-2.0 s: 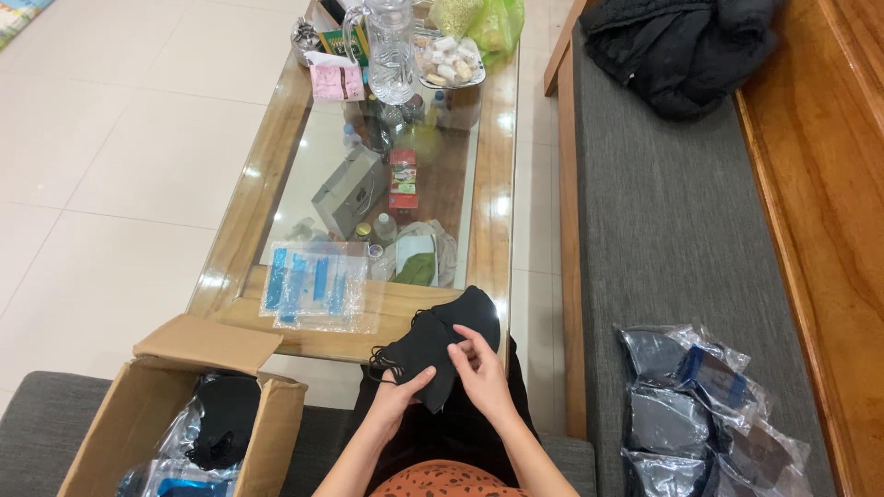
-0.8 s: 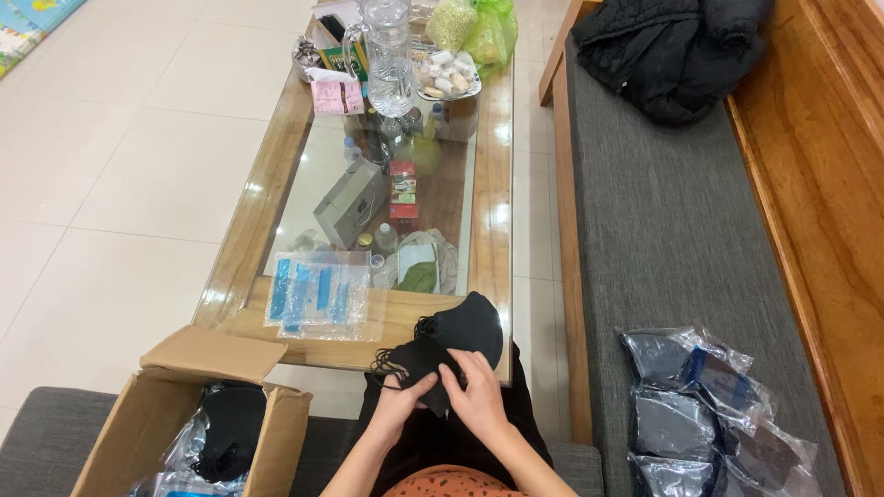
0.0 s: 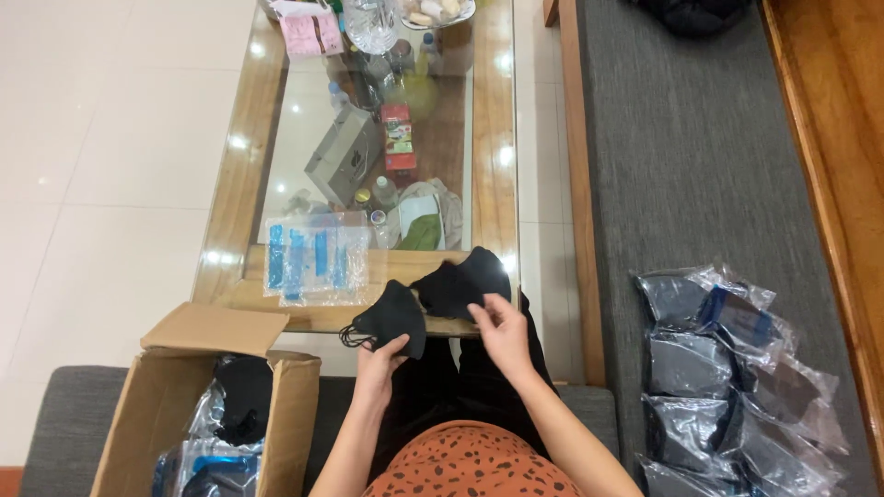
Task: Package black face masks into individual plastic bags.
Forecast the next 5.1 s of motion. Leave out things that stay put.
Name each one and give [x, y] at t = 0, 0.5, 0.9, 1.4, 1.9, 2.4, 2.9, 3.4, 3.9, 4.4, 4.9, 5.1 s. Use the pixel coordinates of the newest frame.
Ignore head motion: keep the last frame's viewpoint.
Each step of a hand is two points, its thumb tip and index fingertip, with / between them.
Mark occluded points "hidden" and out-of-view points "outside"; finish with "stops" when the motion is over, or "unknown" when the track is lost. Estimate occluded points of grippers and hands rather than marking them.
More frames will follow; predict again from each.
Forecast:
small bunch of black face masks: [389, 320] [397, 319] [410, 319] [430, 327] [439, 343] [426, 338] [411, 326] [397, 316] [394, 314] [403, 314] [420, 309] [423, 310]
black face mask: [450, 290] [473, 280] [472, 283] hidden hidden hidden hidden hidden hidden hidden hidden hidden
black face mask: hidden hidden hidden hidden hidden hidden [430, 323] [452, 293] [473, 281] [473, 283] hidden hidden
left hand: [409, 329]/[379, 331] [414, 335]/[408, 326] [422, 336]/[418, 324] [443, 340]/[442, 327] [453, 353]/[449, 333] [445, 343]/[441, 331] [443, 345]/[433, 326] [407, 335]/[401, 324] [410, 333]/[384, 331] [415, 335]/[392, 337] [430, 332]/[395, 343] [433, 331]/[394, 343]
right hand: [475, 308]/[473, 302] [491, 299]/[502, 285] [489, 305]/[497, 283] [452, 324]/[453, 301] [457, 315]/[451, 299] [448, 327]/[448, 310] [446, 335]/[445, 324] [470, 309]/[474, 300] [492, 300]/[502, 286] stops

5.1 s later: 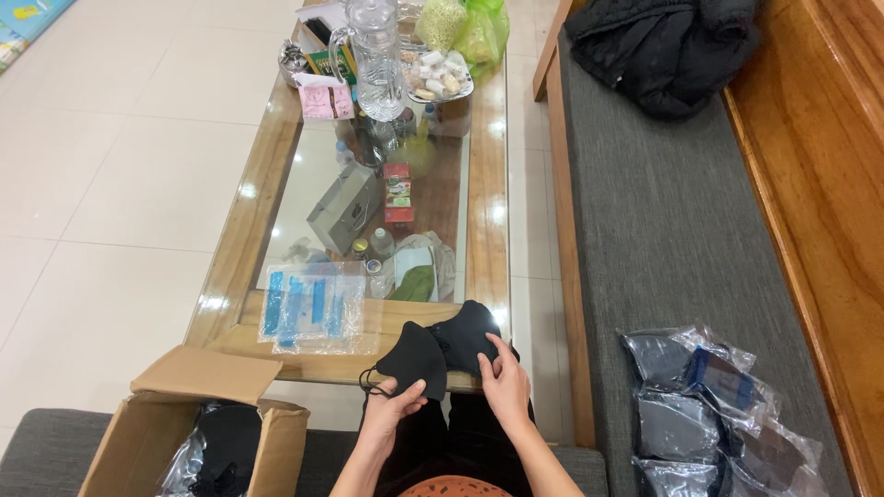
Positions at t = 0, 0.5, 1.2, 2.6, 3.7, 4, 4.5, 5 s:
stack of black face masks: [466, 334] [466, 334] [466, 334] [473, 342] [465, 352] [466, 358] stops
small bunch of black face masks: [414, 360] [418, 358] [408, 381] hidden hidden hidden hidden hidden
left hand: [424, 382]/[384, 393] [429, 380]/[388, 392] [428, 390]/[406, 397] [456, 346]/[448, 317] [452, 366]/[462, 339] [446, 367]/[463, 341] [450, 371]/[466, 338] [452, 372]/[464, 341]
right hand: [483, 356]/[487, 336] [479, 351]/[481, 335] [437, 374]/[430, 372] [475, 355]/[496, 338] [473, 362]/[476, 341] [473, 369]/[475, 349] [467, 364]/[477, 345] [474, 370]/[475, 350]

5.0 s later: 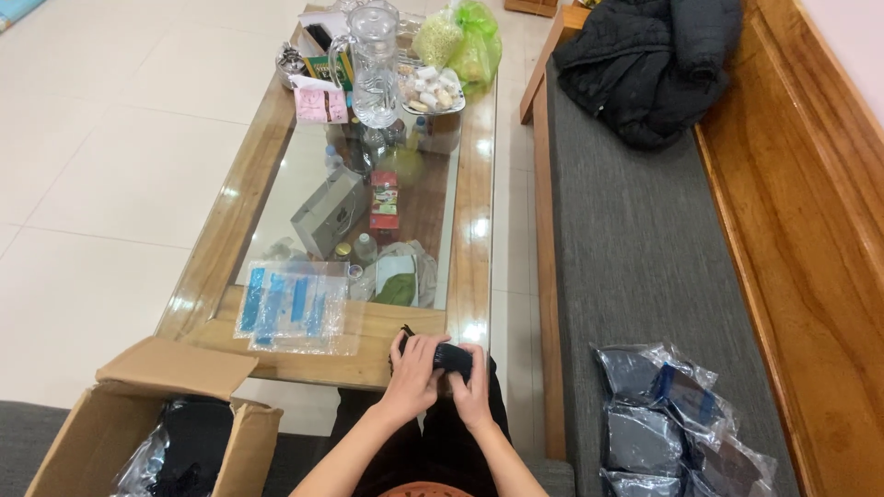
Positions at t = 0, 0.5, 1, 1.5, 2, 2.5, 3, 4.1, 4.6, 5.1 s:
stack of black face masks: [449, 359] [449, 359] [446, 345] [422, 362] [418, 357] [427, 359] [446, 355] [412, 336] [420, 343] [424, 348]
clear plastic bag with blue print: [304, 306] [304, 306] [304, 306] [304, 306] [304, 306] [311, 306] [369, 313] [363, 309] [385, 293] [399, 303]
left hand: [433, 373]/[447, 342] [436, 374]/[448, 343] [438, 361]/[417, 321] [417, 353]/[417, 334] [407, 327]/[409, 333] [370, 346]/[350, 322] [391, 344]/[385, 329] [386, 335]/[386, 335] [402, 341]/[403, 339] [389, 338]/[335, 319]
right hand: [455, 372]/[457, 352] [453, 370]/[455, 351] [456, 358]/[461, 350] [430, 371]/[435, 346] [422, 363]/[433, 356] [436, 365]/[447, 362] [455, 365]/[462, 348] [409, 345]/[415, 327] [416, 354]/[418, 328] [423, 338]/[426, 328]

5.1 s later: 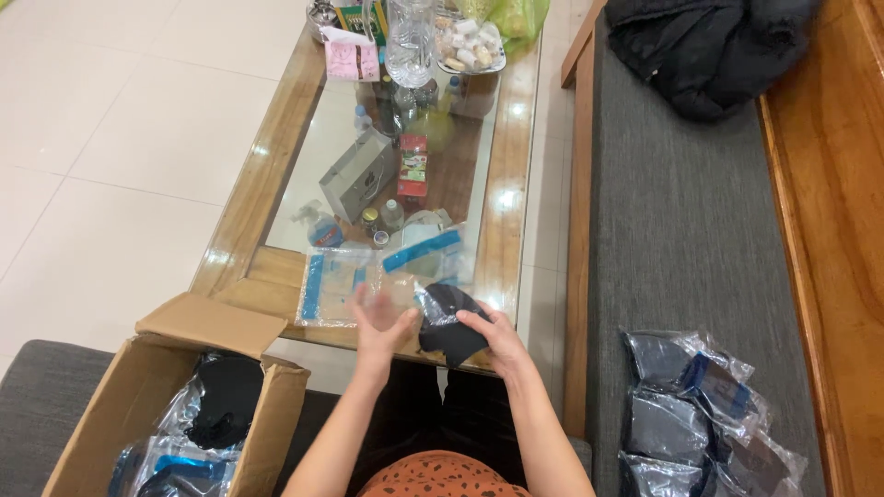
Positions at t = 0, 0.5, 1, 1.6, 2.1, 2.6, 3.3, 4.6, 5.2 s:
stack of black face masks: [452, 323] [448, 316] [433, 307] [425, 340] [458, 326] [465, 329] [472, 329] [695, 473] outside
clear plastic bag with blue print: [425, 273] [421, 298] [431, 305] [424, 338] [457, 325] [466, 324] [472, 327] [691, 470] outside
left hand: [415, 310]/[362, 286] [439, 327]/[431, 304] [454, 337]/[452, 320] [415, 327]/[423, 315] [418, 335]/[416, 289] [455, 340]/[460, 307] [453, 333]/[457, 307] [461, 398]/[466, 394] [457, 396]/[464, 392]
right hand: [449, 312]/[453, 302] [455, 319]/[466, 300] [456, 313]/[459, 296] [499, 309]/[504, 291] [467, 341]/[485, 297] [472, 343]/[486, 300] [475, 343]/[498, 299] [683, 470]/[704, 476] outside

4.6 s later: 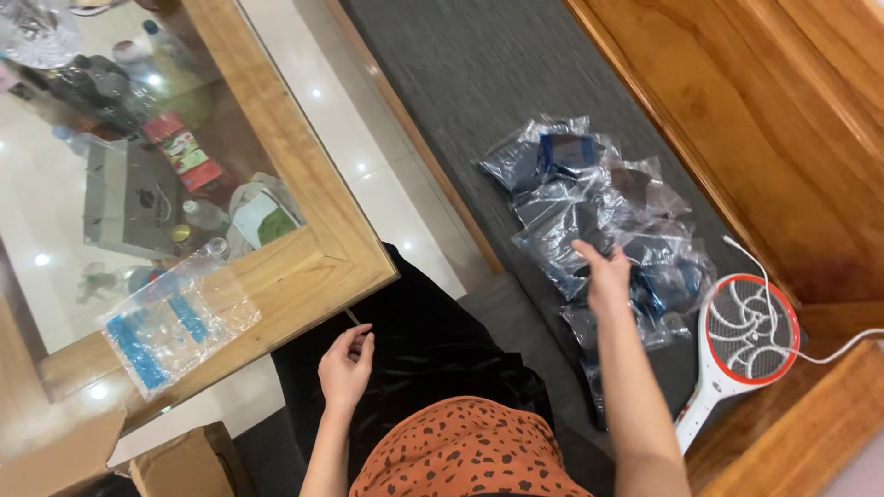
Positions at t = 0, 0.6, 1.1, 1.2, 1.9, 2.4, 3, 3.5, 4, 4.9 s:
stack of black face masks: [569, 242] [564, 321] [534, 347] stops
clear plastic bag with blue print: [566, 242] [562, 320] [534, 347] stops
thick stack of black face masks: outside outside outside outside outside outside outside [139, 415] [322, 291] [316, 294]
left hand: [369, 336]/[372, 329] [366, 336]/[370, 327] [342, 352]/[340, 334] [298, 382]/[292, 362] outside [143, 492]/outside outside [181, 392]/[118, 391] [332, 313]/[297, 277] [347, 339]/[333, 327]
right hand: [574, 242]/[591, 234] [574, 321]/[593, 312] [561, 267]/[573, 247] [460, 282]/[456, 275] [365, 339]/[358, 339] [360, 341]/[352, 342] [364, 343]/[356, 343] [320, 347]/[304, 309] [354, 290]/[345, 274] [333, 303]/[331, 272]

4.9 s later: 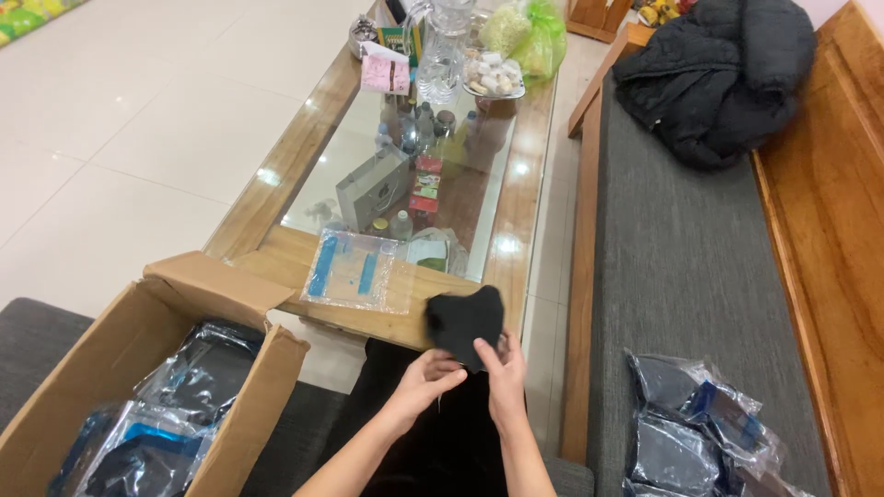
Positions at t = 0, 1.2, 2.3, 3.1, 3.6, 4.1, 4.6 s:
thick stack of black face masks: [466, 326] [405, 342] [410, 340] [419, 335] [416, 343] [407, 333] [407, 331]
black face mask: hidden [440, 326] [489, 312] [491, 312] [491, 312] [491, 312] hidden
black face mask: hidden hidden hidden hidden hidden [443, 318] [488, 316]
left hand: [463, 375]/[454, 359] [433, 355]/[426, 345] [428, 357]/[412, 330] [441, 348]/[423, 326] [437, 355]/[428, 335] [437, 350]/[419, 329] [427, 350]/[413, 329]
right hand: [478, 341]/[491, 321] [443, 359]/[444, 350] [497, 334]/[518, 316] [462, 332]/[470, 315] [443, 323]/[444, 312] [445, 347]/[445, 340] [502, 339]/[506, 335]

